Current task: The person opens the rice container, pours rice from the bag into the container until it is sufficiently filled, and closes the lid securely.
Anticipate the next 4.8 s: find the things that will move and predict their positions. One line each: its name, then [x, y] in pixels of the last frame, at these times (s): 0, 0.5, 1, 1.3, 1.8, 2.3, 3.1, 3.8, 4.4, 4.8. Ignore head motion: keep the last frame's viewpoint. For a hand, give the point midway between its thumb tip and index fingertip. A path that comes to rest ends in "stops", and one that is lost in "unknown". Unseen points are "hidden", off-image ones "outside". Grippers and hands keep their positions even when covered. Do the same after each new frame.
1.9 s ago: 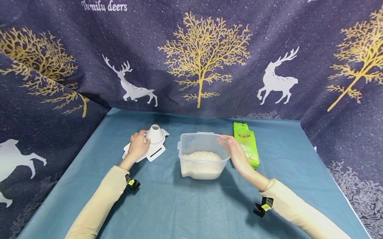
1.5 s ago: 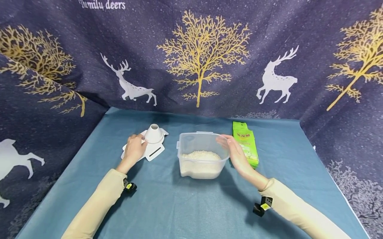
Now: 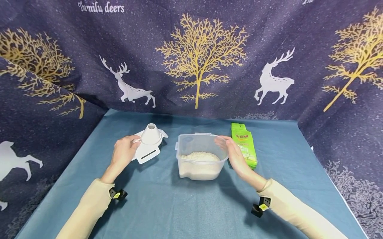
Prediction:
white lid with spout: [143, 143] [143, 142] [148, 139] [150, 139] [155, 138] [165, 140] [180, 142] [195, 144] [201, 142] [203, 141]
left hand: [137, 140] [135, 138] [139, 134] [141, 133] [147, 133] [157, 135] [172, 138] [186, 139] [195, 137] [198, 137]

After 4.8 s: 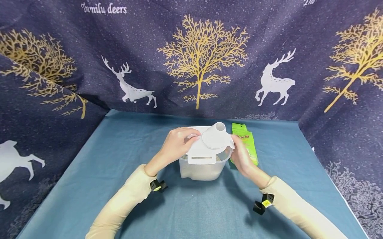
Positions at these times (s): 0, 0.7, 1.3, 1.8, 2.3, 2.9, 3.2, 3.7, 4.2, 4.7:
left hand: [199, 137] [199, 138] [202, 143] [205, 142] [193, 133] [191, 132] [191, 132] [192, 132] [190, 131] [184, 134]

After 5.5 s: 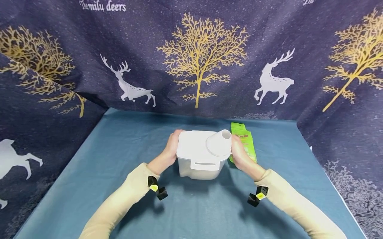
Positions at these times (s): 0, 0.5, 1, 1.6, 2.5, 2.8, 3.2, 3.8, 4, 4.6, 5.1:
left hand: [185, 133] [190, 130] [194, 132] [195, 132] [182, 130] [184, 136] [183, 137] [179, 138] [178, 136] [181, 138] [180, 139]
right hand: [224, 136] [226, 137] [226, 137] [226, 138] [228, 144] [227, 142] [226, 141] [224, 139] [224, 139] [224, 140] [221, 138]

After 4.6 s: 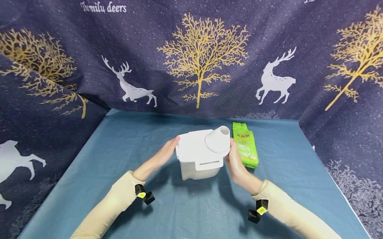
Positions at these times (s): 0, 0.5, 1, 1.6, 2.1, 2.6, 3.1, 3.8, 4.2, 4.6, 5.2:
clear plastic rice container: [201, 167] [200, 168] [197, 170] [195, 172] [195, 172] [195, 173] [195, 175] [197, 175] [200, 176] stops
left hand: [182, 138] [181, 139] [179, 147] [180, 155] [183, 160] [184, 159] [186, 160] [189, 167] [193, 168] [194, 168] [182, 161]
right hand: [225, 140] [222, 138] [219, 135] [217, 132] [219, 139] [218, 134] [215, 133] [212, 130] [211, 130] [211, 129] [212, 132]

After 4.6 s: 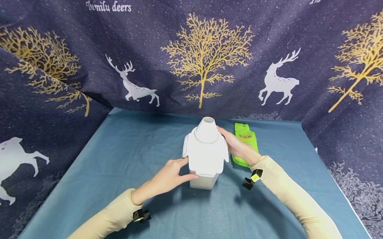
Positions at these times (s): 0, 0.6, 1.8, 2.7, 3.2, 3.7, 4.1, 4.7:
left hand: [196, 168] [185, 161] [193, 129] [194, 134] [194, 134] [196, 134] [196, 132] [199, 128]

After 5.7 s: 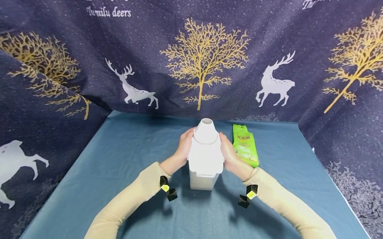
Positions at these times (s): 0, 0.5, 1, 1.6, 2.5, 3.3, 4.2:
white lid with spout: [206, 151] [206, 151] [206, 151] [205, 151] [205, 150] [203, 144] [201, 135]
clear plastic rice container: [203, 177] [203, 177] [203, 177] [203, 177] [203, 177] [201, 171] [199, 161]
left hand: [196, 129] [197, 130] [197, 129] [191, 132] [191, 149] [189, 145] [189, 136]
right hand: [217, 134] [215, 136] [214, 135] [218, 139] [214, 149] [210, 145] [207, 137]

